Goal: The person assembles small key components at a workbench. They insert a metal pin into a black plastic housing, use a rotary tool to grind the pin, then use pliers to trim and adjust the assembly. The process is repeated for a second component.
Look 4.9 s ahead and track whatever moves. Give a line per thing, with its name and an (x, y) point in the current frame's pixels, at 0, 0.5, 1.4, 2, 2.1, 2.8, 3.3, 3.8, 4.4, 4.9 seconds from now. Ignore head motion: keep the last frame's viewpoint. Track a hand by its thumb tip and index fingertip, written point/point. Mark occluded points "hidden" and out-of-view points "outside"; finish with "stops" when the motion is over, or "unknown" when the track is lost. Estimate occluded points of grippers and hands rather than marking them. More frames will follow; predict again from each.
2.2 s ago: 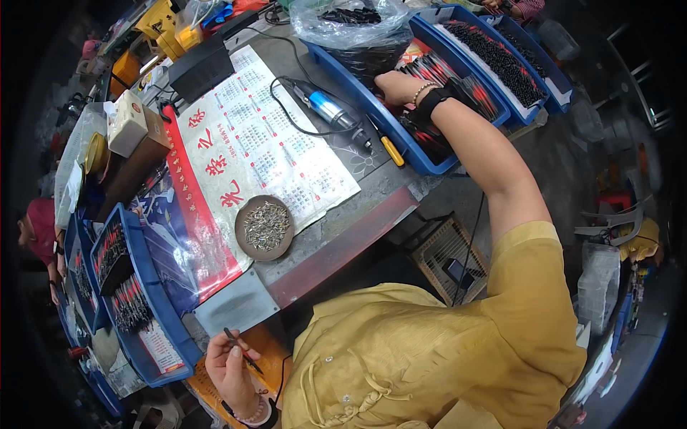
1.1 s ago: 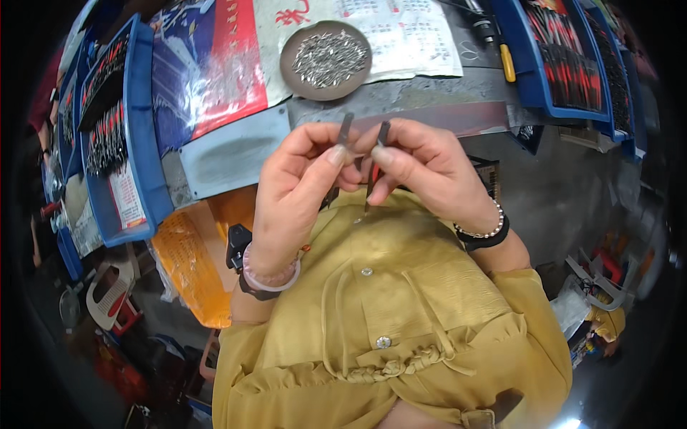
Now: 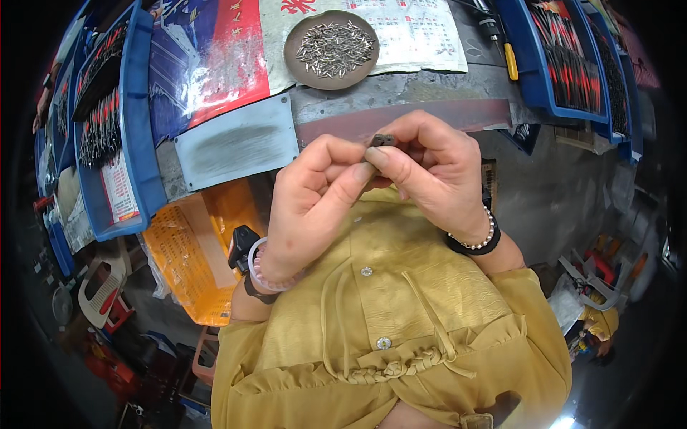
black and red compass leg: (371, 172) (369, 199) (350, 158) (330, 147) (331, 149) (253, 183) (246, 169) (273, 201) (305, 193) (314, 196)
black and red compass leg: (381, 161) (376, 199) (358, 157) (338, 152) (339, 151) (258, 183) (252, 169) (279, 202) (312, 194) (320, 199)
black plastic compass head cap: hidden hidden hidden hidden hidden hidden hidden hidden (334, 139) (350, 133)
left hand: (361, 169)/(373, 157) (372, 180)/(378, 171) (346, 115)/(363, 123) (313, 98)/(349, 142) (313, 107)/(347, 145) (236, 146)/(261, 170) (226, 135)/(253, 156) (248, 164)/(285, 188) (280, 148)/(324, 180) (300, 150)/(339, 179)
right hand: (377, 153)/(377, 149) (374, 160)/(378, 161) (353, 88)/(350, 100) (336, 96)/(350, 113) (364, 64)/(371, 80) unknown

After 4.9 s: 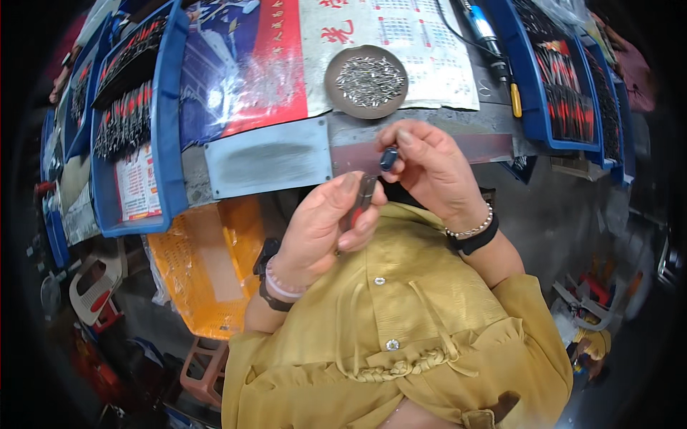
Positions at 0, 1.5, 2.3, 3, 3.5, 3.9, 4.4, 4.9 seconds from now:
black and red compass leg: (355, 211) (366, 211) (352, 200) (315, 179) (314, 172) (327, 175) (346, 183) hidden
black and red compass leg: (361, 213) (371, 212) (356, 200) (318, 179) (318, 172) (331, 175) (349, 184) hidden
black plastic compass head cap: (389, 159) (374, 189) (359, 162) (311, 133) (308, 123) (324, 128) (351, 143) (361, 151)
small metal pin: hidden hidden hidden hidden hidden (378, 68) (356, 148) (362, 155)
left hand: (347, 169)/(377, 198) (352, 179)/(385, 197) (335, 154)/(369, 168) (289, 130)/(322, 138) (292, 122)/(316, 122) (306, 125)/(334, 128) (327, 137)/(359, 155) (348, 155)/(362, 163)
right hand: (404, 132)/(384, 137) (368, 157)/(379, 173) (343, 123)/(358, 141) (372, 83)/(374, 76) (383, 70)/(382, 66) (385, 70)/(382, 68) (367, 147)/(370, 139) (374, 165)/(382, 156)

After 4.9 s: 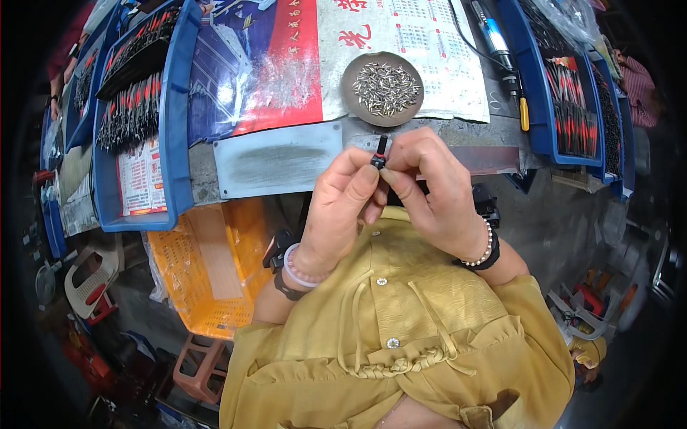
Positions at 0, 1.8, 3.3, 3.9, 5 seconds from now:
black and red compass leg: hidden (335, 219) hidden (369, 222) (304, 216)
black and red compass leg: hidden (338, 219) hidden (372, 223) (307, 216)
black plastic compass head cap: (379, 160) (341, 176) (363, 180) (380, 190) (305, 187)
left hand: (367, 163)/(379, 171) (323, 172)/(350, 185) (346, 176)/(370, 173) (361, 183)/(388, 197) (296, 184)/(318, 196)
right hand: (391, 174)/(401, 166) (387, 88)/(389, 80) (373, 196)/(377, 180) (389, 156)/(376, 162) (426, 88)/(427, 78)

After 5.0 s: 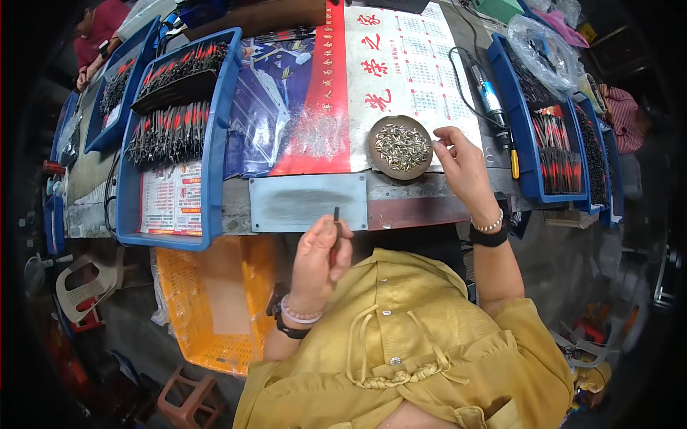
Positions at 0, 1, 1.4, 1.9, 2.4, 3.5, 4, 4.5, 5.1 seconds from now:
black and red compass leg: (335, 250) (287, 262) (280, 260) (295, 264) (331, 258) hidden hidden (416, 278) (396, 271)
black and red compass leg: (337, 250) (289, 263) (282, 260) (298, 265) (333, 258) hidden hidden (416, 277) (398, 271)
black plastic compass head cap: (337, 225) (285, 237) (277, 236) (296, 235) (330, 229) (374, 225) (392, 234) (414, 245) (395, 238)
brown dish of small metal pins: (400, 147) (281, 149) (254, 150) stops
blue and black corded rotary tool: (488, 99) (488, 99) (488, 99) (488, 99) (488, 99) (484, 129) (446, 210) (471, 189) (497, 209)
left hand: (330, 222)/(347, 234) (278, 240)/(299, 240) (270, 238)/(291, 240) (289, 235)/(307, 240) (322, 229)/(339, 235) (368, 227)/(381, 232) (391, 259)/(398, 238) (415, 242)/(412, 240) (396, 245)/(403, 237)
right hand: (435, 147)/(436, 138) (316, 138)/(318, 137) (286, 142)/(289, 136) (450, 90)/(457, 83) (477, 126)/(478, 115) (486, 126)/(463, 101) (419, 228)/(441, 157) (475, 219)/(460, 173) (473, 227)/(470, 197)

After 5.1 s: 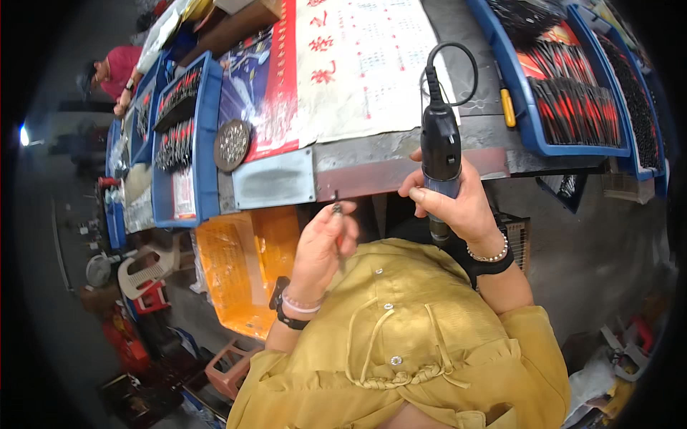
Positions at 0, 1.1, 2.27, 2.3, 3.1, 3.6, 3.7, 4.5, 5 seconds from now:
black and red compass leg: (339, 242) (345, 222) (348, 223) (348, 223) hidden hidden hidden hidden hidden
black and red compass leg: (341, 242) (347, 222) (349, 223) (349, 223) hidden hidden hidden hidden hidden
black plastic compass head cap: (337, 208) (349, 199) (351, 200) (351, 200) (352, 201) (355, 202) (355, 202) (359, 203) (365, 208)
blue and black corded rotary tool: (441, 166) (368, 205) (369, 209) (368, 208) (290, 202) (264, 214) (264, 214) (255, 212) (253, 203)
left hand: (335, 215)/(351, 207) (338, 196)/(360, 210) (342, 201)/(364, 209) (343, 201)/(365, 209) (352, 209)/(367, 209) (354, 212)/(367, 211) (354, 212)/(367, 212) (356, 213)/(369, 215) (361, 218)/(374, 220)
right hand: (411, 192)/(415, 155) (354, 232)/(359, 195) (357, 236)/(357, 202) (357, 236)/(357, 201) (290, 260)/(292, 175) (264, 261)/(265, 215) (265, 260)/(265, 214) (263, 262)/(248, 201) (256, 244)/(262, 202)

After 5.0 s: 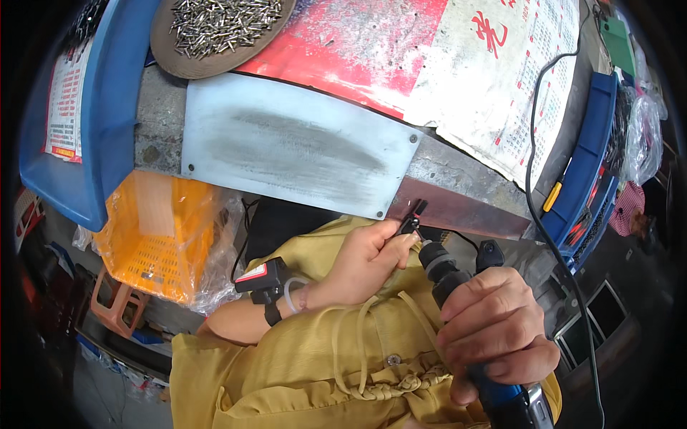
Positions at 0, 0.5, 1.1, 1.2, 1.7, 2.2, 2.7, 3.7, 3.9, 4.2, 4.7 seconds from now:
black and red compass leg: hidden hidden hidden hidden hidden hidden (383, 261) (362, 262) (359, 264) (357, 272) (373, 267)
black and red compass leg: hidden hidden hidden hidden hidden hidden hidden (366, 262) (364, 264) (375, 273) (379, 268)
black plastic compass head cap: (410, 223) (409, 221) (407, 216) (407, 217) (409, 219) (408, 218) (409, 218) (387, 223) (384, 227) (383, 231) (380, 217)
blue and black corded rotary tool: (498, 381) (496, 382) (520, 364) (521, 362) (511, 359) (518, 359) (512, 144) (505, 127) stops
left hand: (409, 241)/(416, 243) (413, 233)/(405, 254) (409, 232)/(418, 239) (409, 233)/(418, 241) (412, 234)/(413, 250) (412, 233)/(419, 239) (408, 237)/(422, 232) (372, 251)/(382, 237) (369, 254)/(377, 242) (376, 266)/(385, 253) (370, 256)/(388, 236)
right hand: (439, 399)/(496, 367) (442, 397)/(500, 364) (473, 397)/(534, 355) (473, 397)/(529, 354) (461, 388)/(516, 351) (470, 386)/(521, 342) (469, 160)/(522, 131) (348, 288)/(360, 282) (348, 290)/(363, 287) (365, 303)/(370, 302) (390, 299)/(378, 295)

